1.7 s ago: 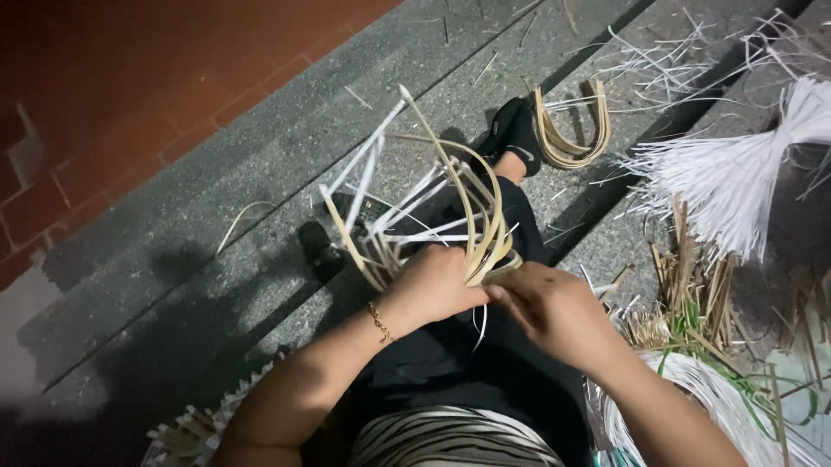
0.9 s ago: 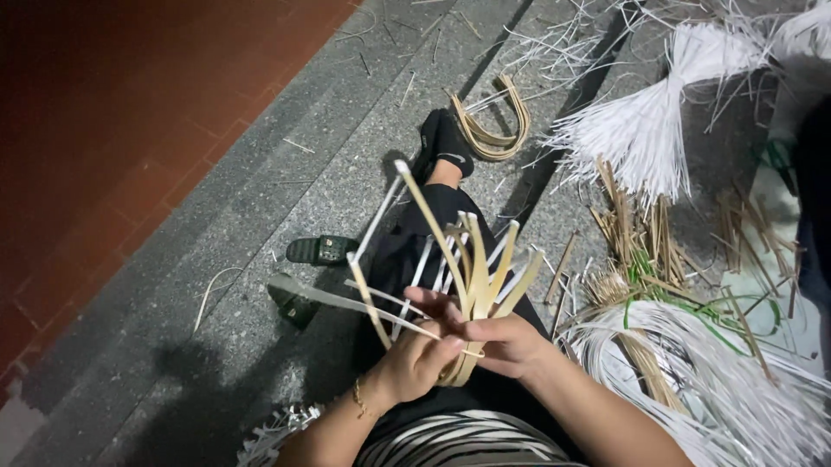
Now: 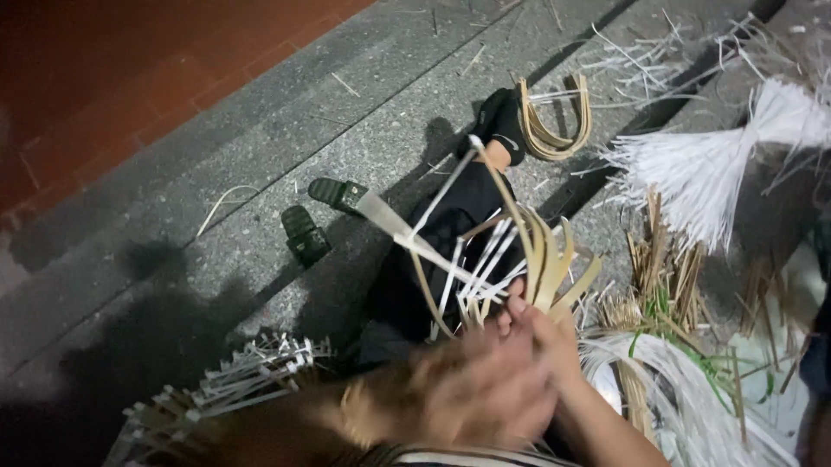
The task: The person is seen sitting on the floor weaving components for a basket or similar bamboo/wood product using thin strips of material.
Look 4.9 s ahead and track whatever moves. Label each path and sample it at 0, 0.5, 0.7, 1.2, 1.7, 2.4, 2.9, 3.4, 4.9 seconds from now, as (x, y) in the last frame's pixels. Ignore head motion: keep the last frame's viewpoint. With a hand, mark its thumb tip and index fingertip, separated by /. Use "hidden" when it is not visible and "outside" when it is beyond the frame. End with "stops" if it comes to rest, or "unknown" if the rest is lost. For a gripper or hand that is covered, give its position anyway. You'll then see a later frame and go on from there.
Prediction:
bundle of white-wrapped bamboo frames: (519, 266) (534, 271) (534, 269) (533, 275) (529, 273) (540, 262) (531, 213) (276, 187) (247, 252)
left hand: (527, 443)/(541, 424) (472, 303)/(461, 306) (485, 344)/(475, 338) (485, 298)/(492, 302) (482, 276)/(482, 278) (498, 335)/(488, 329) (537, 306)/(534, 289) (323, 247)/(319, 219) (410, 331)/(421, 303)
right hand: (523, 301)/(521, 284) (506, 311)/(509, 290) (505, 307)/(510, 285) (512, 303)/(508, 290) (515, 289)/(505, 281) (528, 278)/(518, 267) (601, 248)/(567, 231) (517, 259)/(492, 252) (570, 222)/(584, 196)

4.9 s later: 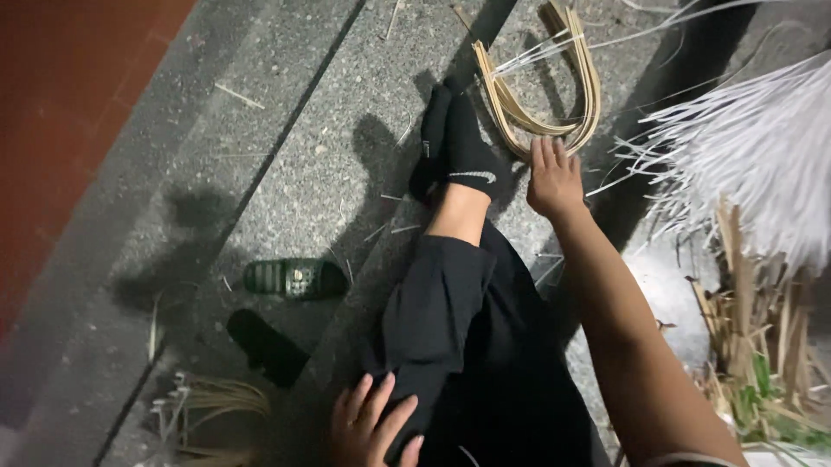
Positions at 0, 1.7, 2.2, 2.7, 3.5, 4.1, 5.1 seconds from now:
bundle of U-shaped bamboo strips: (552, 130) hidden (503, 306) (506, 318) (544, 337) (551, 330) (551, 330)
single U-shaped bamboo strip: hidden hidden hidden hidden (523, 350) outside outside
right hand: (535, 175)/(539, 138) (683, 362)/(692, 360) (682, 414)/(697, 392) (601, 371)/(590, 356) (632, 301)/(611, 299) (571, 321)/(555, 324) (678, 256)/(679, 257)

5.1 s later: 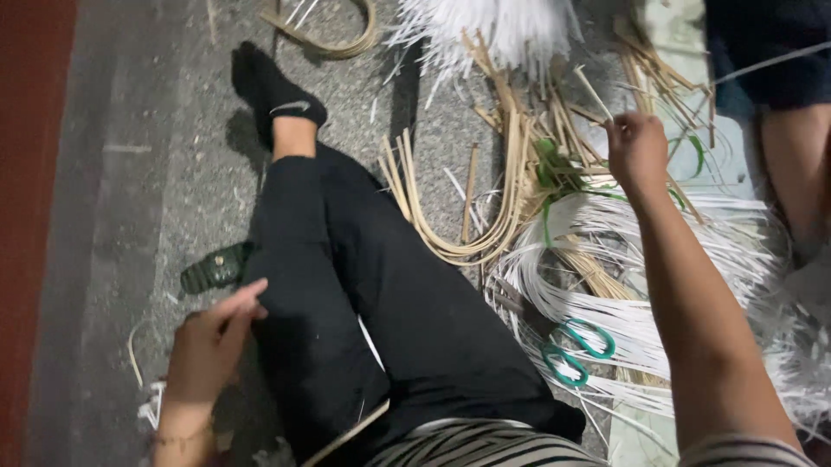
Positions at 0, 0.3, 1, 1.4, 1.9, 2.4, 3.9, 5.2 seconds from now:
single U-shaped bamboo strip: (331, 445) (331, 445) (245, 440) (244, 442) (239, 429) (241, 414) (278, 422) (277, 430)
short straight bamboo stick: (597, 99) (482, 238) (383, 352) (365, 369) (374, 362) (390, 367) (377, 379) (382, 392)
long white wrapping strip: hidden hidden hidden hidden hidden hidden (285, 229) (341, 261)
left hand: (253, 306)/(263, 285) (297, 319)/(302, 292) (312, 339)/(313, 319) (325, 335)/(334, 321) (344, 335)/(350, 319) (355, 323)/(356, 315) (349, 339)/(344, 331) (364, 350)/(358, 333)
right hand: (608, 126)/(613, 127) (466, 252)/(463, 246) (382, 363)/(396, 381) (377, 378)/(397, 391) (382, 373)/(395, 385) (508, 257)/(519, 256) (642, 120)/(634, 134) (376, 307)/(376, 310)

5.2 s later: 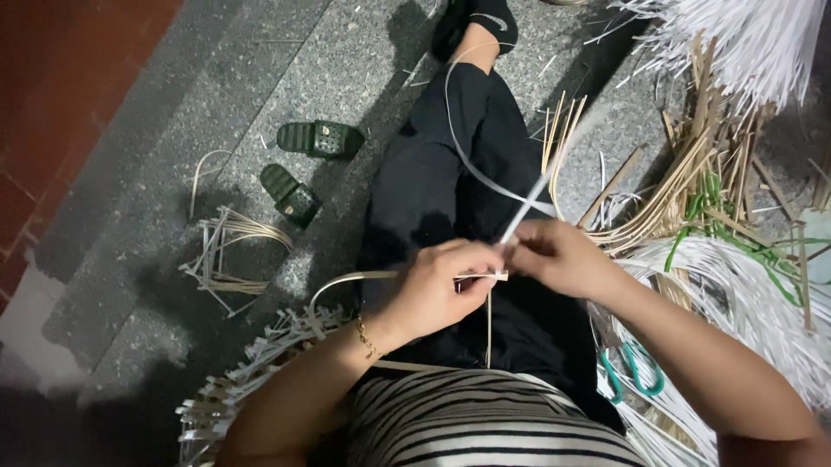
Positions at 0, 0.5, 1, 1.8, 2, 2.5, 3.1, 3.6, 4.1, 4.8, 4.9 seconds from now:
single U-shaped bamboo strip: (313, 311) (309, 308) (316, 309) (308, 311) (310, 307) (311, 325) (322, 354) (327, 352) (312, 311) (317, 317) (315, 322)
long white wrapping strip: (500, 192) (438, 162) (502, 167) (510, 206) (534, 240) (496, 264) (540, 245) (556, 283) (554, 294) (529, 218) (543, 281)
left hand: (492, 279)/(495, 261) (490, 277)/(487, 271) (495, 282)/(480, 280) (472, 269)/(477, 266) (475, 267)/(483, 259) (485, 297)/(492, 288) (457, 276)/(457, 272) (464, 272)/(465, 272) (482, 269)/(470, 264) (460, 271)/(462, 267) (459, 268)/(460, 261)
right hand: (508, 250)/(501, 254) (510, 287)/(513, 282) (507, 272)/(499, 247) (487, 303)/(478, 286) (481, 332)/(488, 328) (490, 257)/(499, 260) (468, 279)/(469, 271) (640, 266)/(645, 267) (595, 303)/(581, 310) (472, 298)/(476, 289) (478, 331)/(467, 308)

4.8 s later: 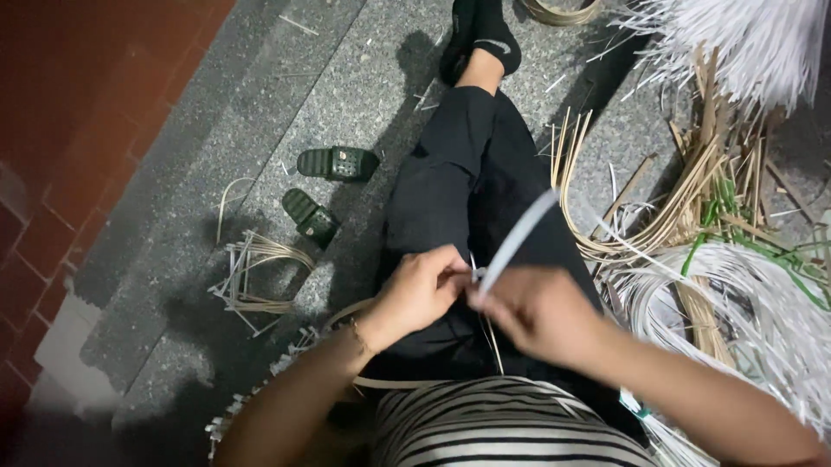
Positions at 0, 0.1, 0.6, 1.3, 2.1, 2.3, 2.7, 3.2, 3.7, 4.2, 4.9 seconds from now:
single U-shaped bamboo strip: (327, 331) (325, 336) (324, 324) (341, 312) (381, 344) (382, 349) (407, 347) (360, 359) (370, 349) (369, 352) (359, 357)
short straight bamboo stick: (492, 337) (488, 337) (488, 331) (450, 238) (549, 275) (542, 278) (546, 347) (524, 299) (522, 327) (539, 350) (512, 321)
long white wrapping strip: (526, 223) (544, 284) (516, 357) (576, 231) (581, 292) (568, 289) (543, 299) (456, 314) (474, 264) (475, 277) (491, 268)
left hand: (463, 279)/(465, 275) (462, 276)/(463, 269) (468, 282)/(473, 274) (416, 200)/(415, 198) (460, 261)/(468, 252) (460, 267)/(453, 260) (461, 300)/(455, 291) (448, 273)/(444, 270) (457, 300)/(448, 296) (461, 306)/(458, 305) (454, 299)/(457, 297)
right hand: (473, 304)/(478, 295) (482, 337)/(470, 315) (505, 286)/(515, 312) (709, 279)/(696, 277) (475, 310)/(469, 305) (481, 296)/(470, 287) (482, 269)/(476, 283) (461, 344)/(454, 361) (488, 248)/(481, 245) (476, 281)/(467, 284) (524, 263)/(504, 247)

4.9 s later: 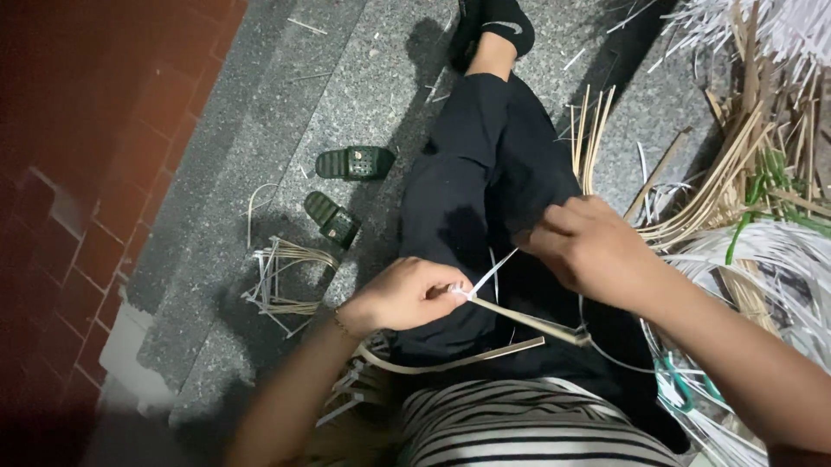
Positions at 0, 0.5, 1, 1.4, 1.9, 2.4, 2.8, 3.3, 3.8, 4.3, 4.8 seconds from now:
short straight bamboo stick: (525, 318) (523, 305) (542, 317) (516, 284) (529, 313) (524, 279) (531, 322) (539, 338) (537, 332) (542, 337) (535, 346)
long white wrapping strip: (500, 265) (482, 283) (485, 280) (474, 303) (460, 294) (479, 300) (484, 275) (482, 287) (475, 307) (485, 300) (512, 279)
left hand: (463, 298)/(467, 296) (463, 298)/(457, 298) (461, 314)/(457, 313) (456, 276)/(464, 264) (461, 301)/(451, 296) (462, 291)/(447, 292) (467, 312)/(455, 306) (471, 320)/(462, 315) (469, 321)/(458, 316) (478, 326)/(465, 321) (474, 329)/(457, 324)
right hand: (534, 257)/(513, 241) (493, 294)/(505, 289) (499, 266)/(495, 279) (501, 347)/(496, 340) (500, 303)/(485, 289) (499, 336)/(500, 334) (506, 253)/(507, 260) (490, 289)/(484, 290) (492, 297)/(490, 299) (502, 288)/(494, 288) (584, 254)/(568, 249)

